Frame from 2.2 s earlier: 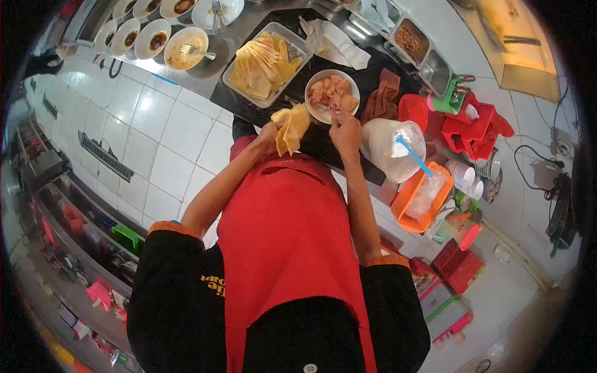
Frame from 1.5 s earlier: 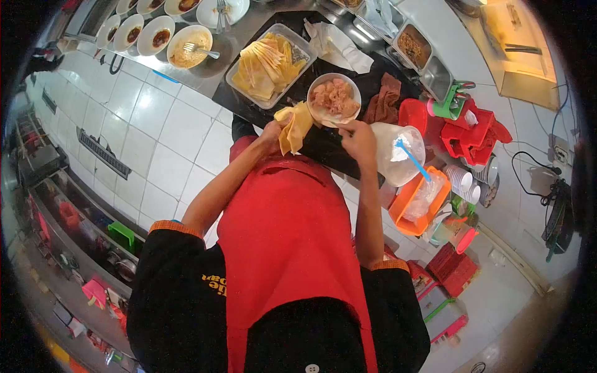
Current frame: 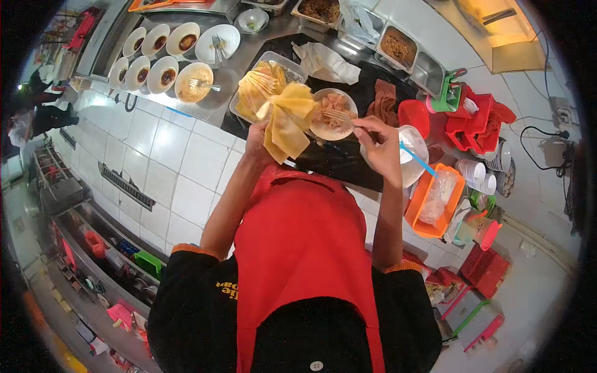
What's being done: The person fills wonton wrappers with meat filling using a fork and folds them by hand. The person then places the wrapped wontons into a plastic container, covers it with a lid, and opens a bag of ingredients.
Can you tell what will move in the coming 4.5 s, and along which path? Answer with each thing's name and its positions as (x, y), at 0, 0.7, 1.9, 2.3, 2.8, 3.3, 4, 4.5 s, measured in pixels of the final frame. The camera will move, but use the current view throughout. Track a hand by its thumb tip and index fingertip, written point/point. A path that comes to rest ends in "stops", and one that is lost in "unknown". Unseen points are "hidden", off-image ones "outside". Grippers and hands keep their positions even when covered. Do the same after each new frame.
stack of yellow wonton wrappers: (287, 121) (310, 137) (306, 141) (302, 118) (286, 147) (290, 143) (289, 143) (257, 102)
metal fork: (343, 117) (345, 112) (339, 116) (300, 151) (338, 125) (325, 117) (320, 127) (268, 109)
left hand: (271, 116)/(292, 109) (300, 123)/(310, 120) (296, 125)/(310, 123) (283, 111)/(303, 108) (275, 133)/(292, 133) (274, 129)/(291, 126) (273, 129)/(291, 126) (233, 104)/(256, 90)
right hand: (356, 134)/(353, 124) (337, 118)/(336, 116) (329, 136)/(336, 127) (307, 161)/(309, 144) (342, 136)/(340, 133) (319, 130)/(319, 124) (323, 137)/(322, 127) (267, 124)/(275, 111)

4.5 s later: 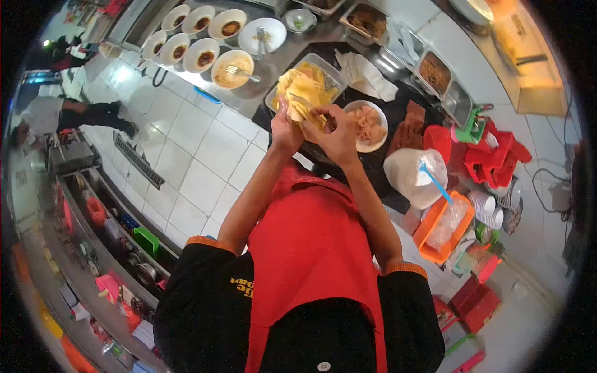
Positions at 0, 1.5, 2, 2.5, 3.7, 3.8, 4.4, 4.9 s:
stack of yellow wonton wrappers: (302, 101) (222, 129) (325, 132) (336, 135) (351, 142) (355, 136) (318, 146) (328, 145)
metal fork: (312, 110) (292, 88) (333, 109) (344, 114) (384, 121) (392, 106) (365, 143) (367, 136)
left hand: (278, 97)/(302, 89) (199, 136)/(211, 120) (302, 113)/(325, 106) (332, 131)/(341, 119) (329, 142)/(348, 125) (333, 142)/(354, 120) (321, 137)/(324, 133) (332, 133)/(336, 133)
right hand: (309, 124)/(318, 113) (296, 98)/(300, 90) (340, 120)/(340, 105) (357, 122)/(351, 114) (365, 129)/(369, 124) (373, 120)/(374, 116) (374, 151)/(372, 146) (367, 147)/(365, 143)

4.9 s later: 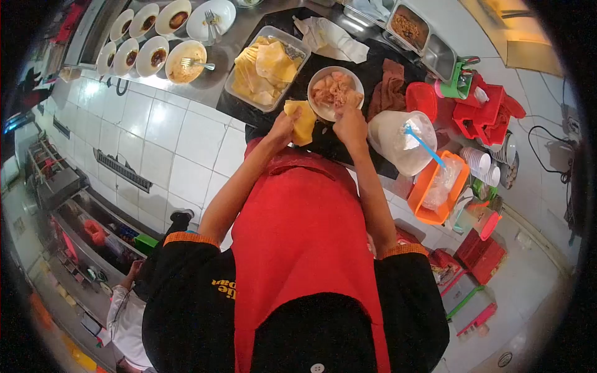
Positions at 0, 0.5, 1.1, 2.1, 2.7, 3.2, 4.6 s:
stack of yellow wonton wrappers: (299, 121) (301, 121) (299, 120) (287, 121) (288, 120) (284, 123) (312, 111)
metal fork: (340, 104) (338, 110) (337, 99) (346, 117) (354, 111) (353, 95) (348, 107)
left hand: (301, 107)/(306, 107) (300, 106)/(305, 106) (297, 108)/(302, 106) (287, 110)/(292, 107) (283, 108)/(288, 104) (280, 113)/(286, 108) (303, 99)/(311, 92)
right hand: (342, 117)/(339, 112) (339, 116)/(337, 111) (343, 104)/(340, 101) (358, 128)/(350, 120) (357, 108)/(359, 107) (360, 106)/(358, 95) (367, 120)/(355, 110)

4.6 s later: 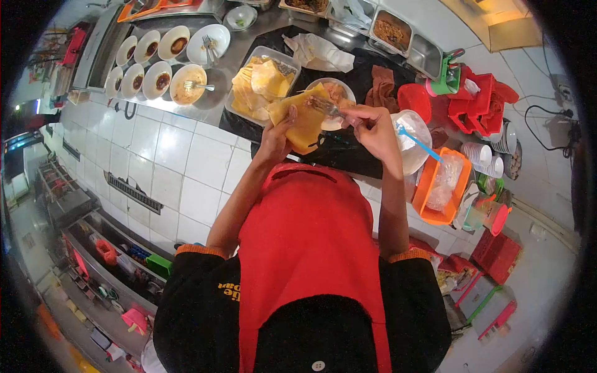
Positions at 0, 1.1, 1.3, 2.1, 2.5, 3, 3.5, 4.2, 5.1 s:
stack of yellow wonton wrappers: (301, 118) (277, 128) (282, 139) (291, 137) (289, 136) (289, 136) (288, 136) (288, 136) (293, 129)
metal fork: (334, 111) (293, 127) (337, 121) (341, 124) (336, 115) (340, 118) (339, 118) (327, 124) (320, 113)
left hand: (291, 108)/(299, 101) (266, 116)/(288, 108) (272, 128)/(288, 125) (282, 124)/(296, 124) (277, 121)/(291, 121) (278, 122)/(293, 121) (279, 120)/(293, 120) (276, 122)/(292, 121) (280, 113)/(298, 113)
right hand: (354, 121)/(340, 113) (306, 140)/(300, 131) (342, 128)/(339, 123) (351, 130)/(346, 124) (344, 120)/(338, 115) (349, 130)/(346, 122) (347, 127)/(348, 125) (344, 134)/(333, 125) (344, 127)/(332, 119)

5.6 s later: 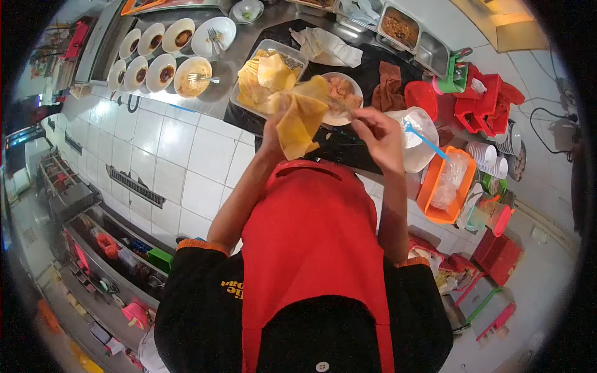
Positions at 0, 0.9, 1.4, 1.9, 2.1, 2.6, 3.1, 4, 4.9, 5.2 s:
stack of yellow wonton wrappers: (300, 117) (285, 132) (288, 132) (287, 131) (287, 130) (299, 123) (310, 117) (317, 112) (275, 106) (267, 86)
metal fork: (343, 108) (349, 116) (347, 114) (349, 116) (342, 123) (339, 111) (345, 98) (325, 101) hidden hidden
left hand: (279, 98)/(304, 101) (272, 116)/(294, 111) (272, 114)/(291, 110) (271, 113)/(291, 110) (273, 112)/(293, 108) (279, 103)/(304, 97) (297, 92)/(321, 91) (301, 100)/(316, 95) (237, 95)/(256, 84) (237, 88)/(251, 77)
right hand: (356, 125)/(353, 115) (357, 129)/(355, 123) (354, 124)/(356, 124) (357, 127)/(357, 125) (358, 133)/(353, 127) (357, 122)/(351, 113) (369, 111)/(355, 102) (332, 111)/(341, 105) (268, 112)/(273, 95) (252, 80)/(257, 74)

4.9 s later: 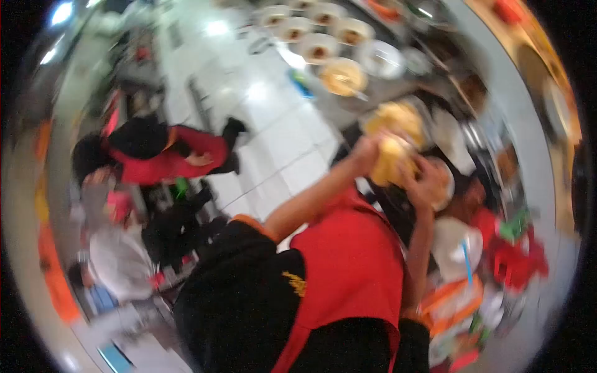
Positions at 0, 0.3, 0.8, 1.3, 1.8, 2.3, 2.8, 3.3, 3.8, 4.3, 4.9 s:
stack of yellow wonton wrappers: (392, 157) (397, 136) (388, 176) (399, 176) (429, 178) (461, 139) (456, 132) (456, 132) (456, 132) (455, 130) hidden
metal fork: hidden hidden (419, 196) (420, 219) (409, 229) (417, 219) (428, 197) (426, 209) stops
crumpled white wrapping sheet: (450, 137) (450, 137) (450, 137) (450, 137) (450, 137) (450, 137) (450, 137) (450, 137) (450, 137) (457, 144) (431, 128)
left hand: (385, 131)/(403, 135) (387, 125)/(400, 125) (380, 170)/(383, 163) (399, 182)/(406, 177) (443, 182)/(443, 176) (468, 132)/(469, 119) (400, 215)/(405, 210) (409, 147)/(424, 138) (417, 147)/(423, 123) (399, 140)/(408, 125) (386, 101)/(387, 92)
right hand: (401, 166)/(411, 155) (407, 132)/(408, 128) (411, 204)/(413, 200) (414, 233)/(417, 229) (406, 243)/(409, 240) (414, 237)/(416, 233) (426, 210)/(426, 202) (423, 219)/(424, 214) (422, 201)/(426, 195) (455, 157)/(460, 156) (464, 141)/(463, 133)

